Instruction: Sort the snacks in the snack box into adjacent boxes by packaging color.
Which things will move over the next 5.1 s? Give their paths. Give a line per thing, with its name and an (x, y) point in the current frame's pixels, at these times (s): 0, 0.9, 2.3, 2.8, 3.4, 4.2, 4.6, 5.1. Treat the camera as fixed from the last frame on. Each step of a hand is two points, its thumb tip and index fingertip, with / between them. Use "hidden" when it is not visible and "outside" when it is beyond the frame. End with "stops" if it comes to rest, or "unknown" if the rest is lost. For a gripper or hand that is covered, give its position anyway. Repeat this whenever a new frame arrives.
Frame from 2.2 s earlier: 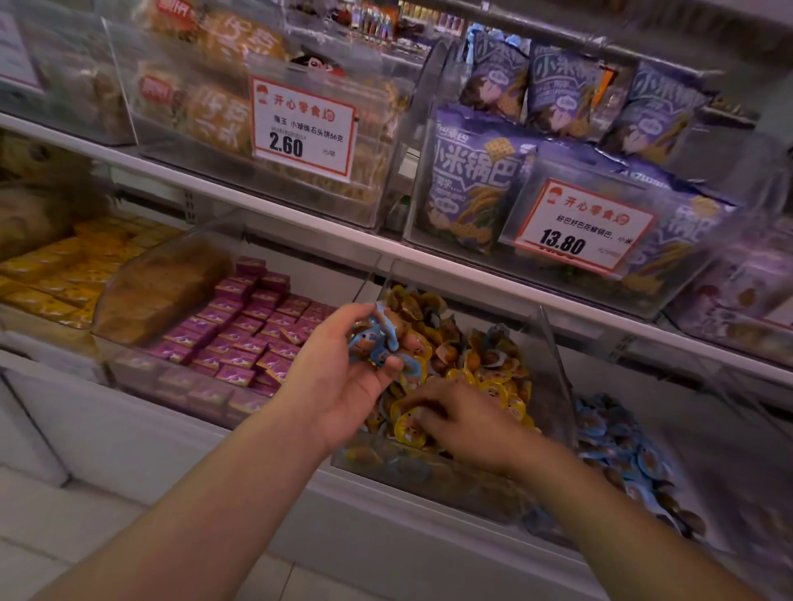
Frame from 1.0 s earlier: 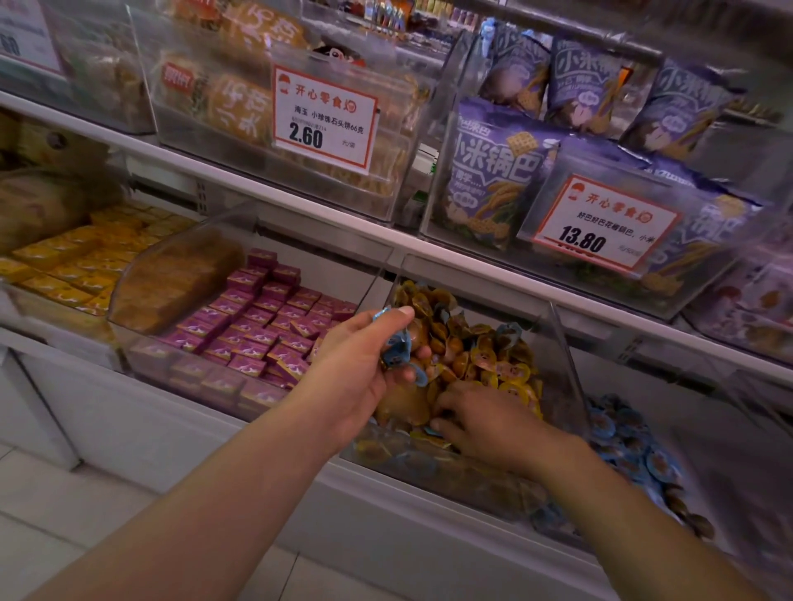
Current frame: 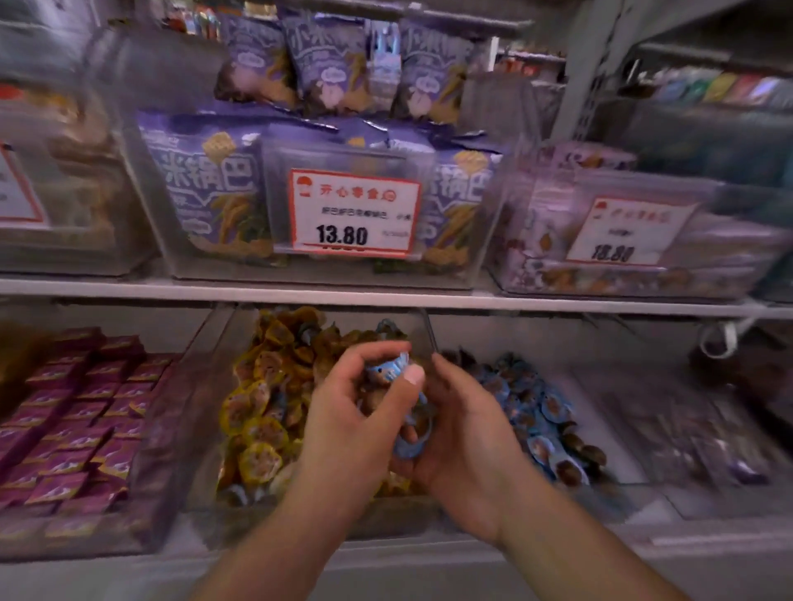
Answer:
bunch of blue-wrapped snacks: (396, 399) (530, 383) hidden hidden hidden hidden hidden hidden
bunch of blue-wrapped snacks: hidden hidden hidden hidden (293, 483) (322, 419) (294, 422) (235, 426)
left hand: (418, 366)/(409, 349) (488, 395)/(528, 364) (171, 472)/(204, 426) (196, 461)/(217, 431) (198, 452)/(221, 422) (307, 375)/(345, 375) (293, 388)/(308, 379) (239, 390)/(255, 381)
right hand: (427, 357)/(374, 372) (524, 341)/(514, 351) (294, 482)/(305, 484) (210, 564)/(265, 533) (278, 528)/(264, 494) (336, 368)/(309, 376) (333, 362)/(313, 346) (314, 492)/(315, 446)

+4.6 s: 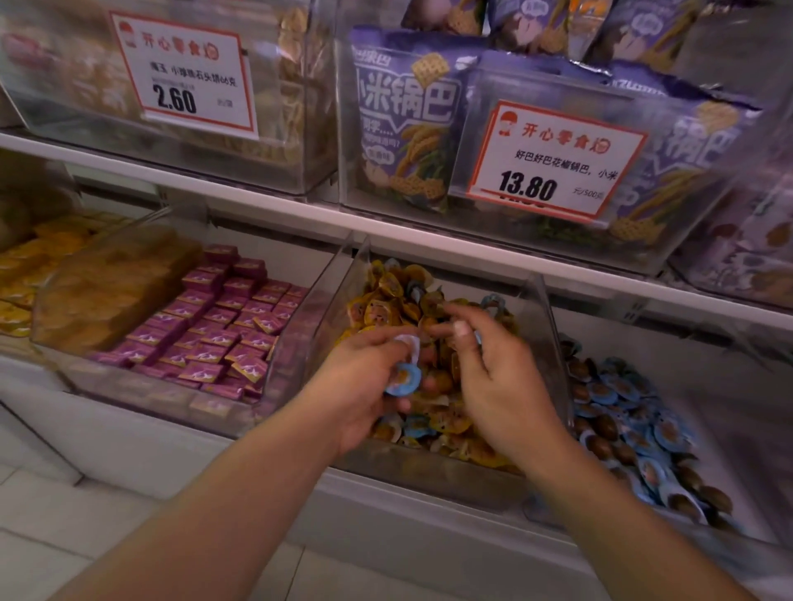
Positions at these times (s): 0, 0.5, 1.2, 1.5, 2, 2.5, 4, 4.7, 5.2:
bunch of blue-wrapped snacks: (404, 369) (359, 358) (388, 361) (418, 358) (537, 384) hidden hidden hidden hidden
blue-wrapped snack: hidden hidden (434, 381) (439, 355) hidden hidden hidden hidden hidden
left hand: (409, 337)/(422, 332) (368, 326)/(383, 321) (399, 339)/(407, 331) (453, 352)/(448, 340) (560, 389)/(539, 323) (451, 374)/(462, 368) (316, 340)/(335, 331) stops
right hand: (459, 320)/(439, 301) (407, 439)/(411, 398) (437, 352)/(443, 372) (464, 333)/(452, 348) (523, 341)/(494, 325) (714, 346)/(686, 355) (442, 402)/(414, 386) (408, 351)/(391, 347) (379, 339)/(393, 337)

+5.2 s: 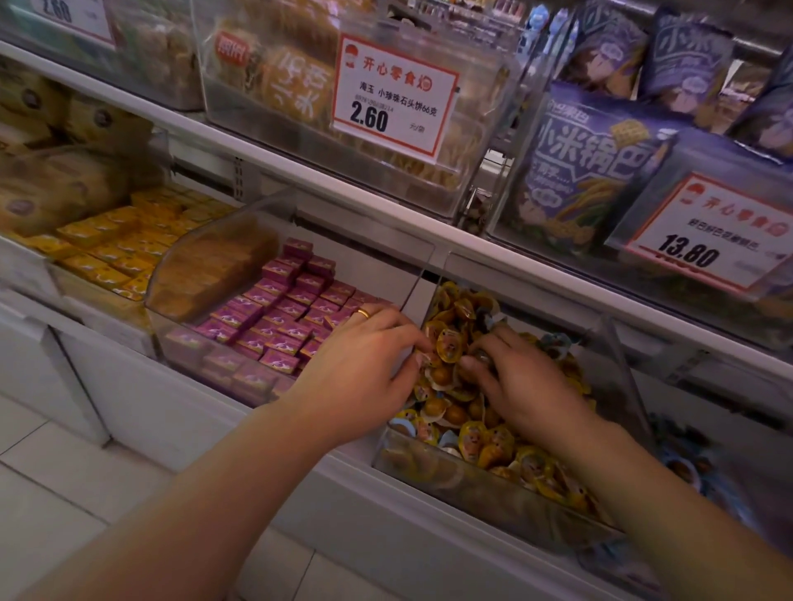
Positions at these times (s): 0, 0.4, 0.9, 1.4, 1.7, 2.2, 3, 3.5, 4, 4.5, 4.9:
bunch of blue-wrapped snacks: hidden hidden (462, 375) (564, 384) (578, 418) (678, 413) hidden hidden hidden hidden hidden
left hand: (420, 352)/(432, 347) (421, 352)/(431, 346) (423, 352)/(432, 347) (493, 432)/(497, 395) (465, 407)/(485, 392) (603, 393)/(610, 366) (427, 357)/(449, 349) (418, 362)/(432, 354) stops
right hand: (460, 361)/(469, 360) (398, 431)/(399, 429) (440, 376)/(445, 362) (577, 384)/(565, 373) (585, 399)/(566, 394) (673, 386)/(651, 386) (494, 422)/(471, 399) (480, 427)/(460, 395) (444, 471)/(443, 443) (441, 452)/(432, 443) (415, 419)/(422, 436)

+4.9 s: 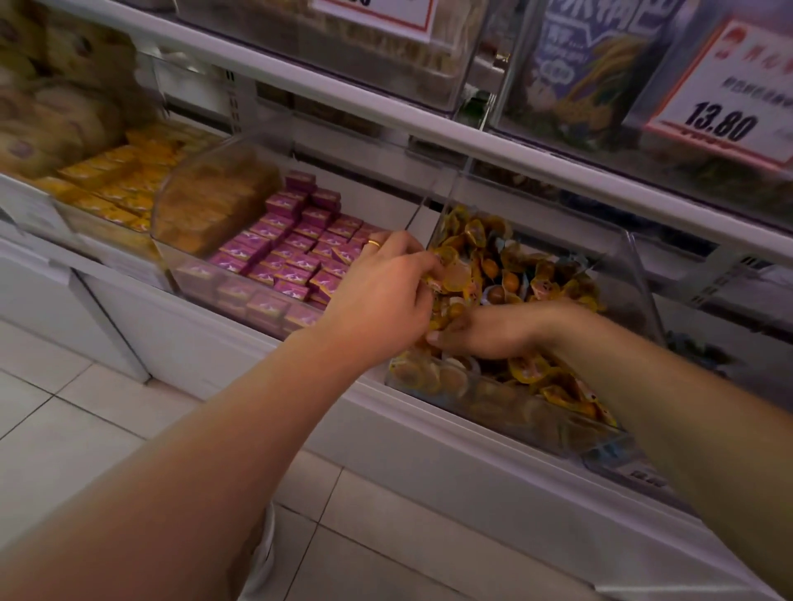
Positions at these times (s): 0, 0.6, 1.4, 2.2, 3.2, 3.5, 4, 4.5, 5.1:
bunch of blue-wrapped snacks: hidden hidden (545, 308) (515, 327) (453, 244) (583, 301) outside hidden hidden
left hand: (422, 281)/(440, 272) (420, 285)/(437, 273) (531, 263)/(525, 229) (524, 299)/(526, 293) (473, 252)/(474, 222) (589, 320)/(610, 279) (647, 350)/(642, 342) (499, 293)/(508, 286) (403, 275)/(410, 265)
right hand: (424, 339)/(432, 356) (427, 361)/(436, 361) (534, 275)/(512, 277) (535, 309)/(522, 278) (510, 261)/(486, 258) (605, 266)/(535, 269) outside/(781, 381) (700, 324)/(683, 311) (442, 354)/(454, 356)

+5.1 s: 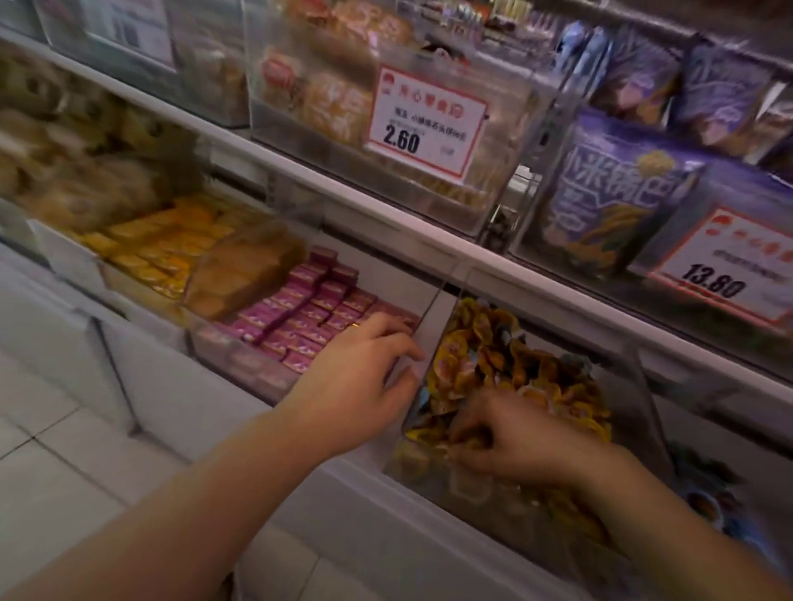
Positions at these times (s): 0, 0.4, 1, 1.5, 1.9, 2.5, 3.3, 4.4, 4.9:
bunch of blue-wrapped snacks: hidden hidden hidden hidden hidden hidden (499, 371) hidden (470, 391)
blue-wrapped snack: hidden hidden hidden hidden hidden hidden (542, 421) (527, 472) hidden
left hand: (417, 368)/(424, 357) (429, 364)/(431, 349) (434, 359)/(432, 347) (434, 360)/(434, 347) (432, 360)/(434, 346) (430, 358)/(433, 345) (499, 372)/(510, 361) (499, 452)/(510, 455) (493, 343)/(501, 333)
right hand: (447, 450)/(458, 450) (439, 425)/(450, 424) (420, 432)/(414, 383) (407, 439)/(404, 394) (417, 446)/(400, 409) (428, 424)/(425, 399) (535, 399)/(528, 376) (500, 514)/(492, 456) (443, 410)/(439, 361)

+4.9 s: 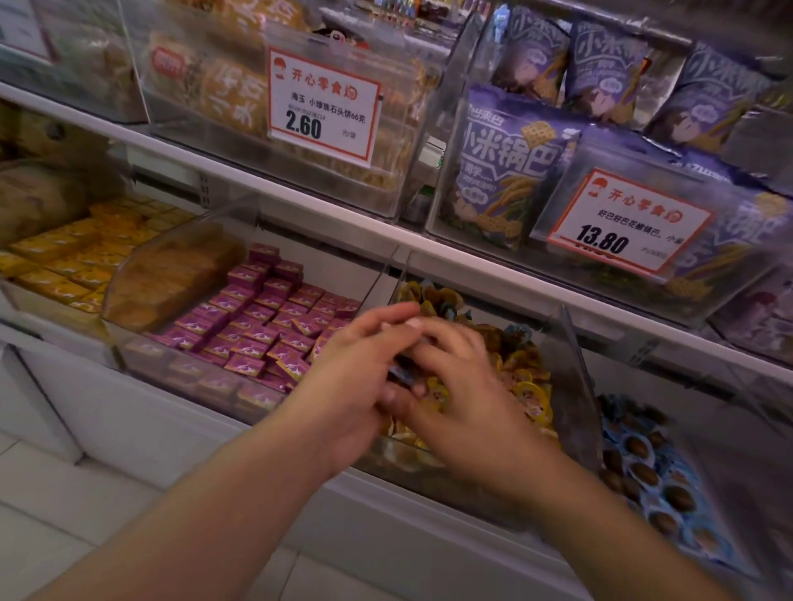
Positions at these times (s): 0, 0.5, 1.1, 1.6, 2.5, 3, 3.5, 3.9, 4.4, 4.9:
bunch of blue-wrapped snacks: (403, 369) (334, 343) (387, 351) (360, 324) (433, 347) (620, 422) hidden hidden hidden hidden
left hand: (421, 321)/(429, 310) (333, 317)/(352, 308) (394, 298)/(408, 331) (382, 303)/(373, 309) (463, 353)/(457, 323) (657, 468)/(635, 346) (527, 428)/(516, 389) (472, 454)/(462, 413) (441, 456)/(437, 417) (458, 399)/(461, 387)
right hand: (375, 391)/(372, 344) (368, 413)/(373, 403) (417, 331)/(414, 305) (398, 396)/(405, 399) (522, 371)/(493, 373) (593, 378)/(579, 367) (729, 405)/(706, 416) (568, 379)/(546, 368) (397, 378)/(397, 335) (518, 394)/(514, 385)

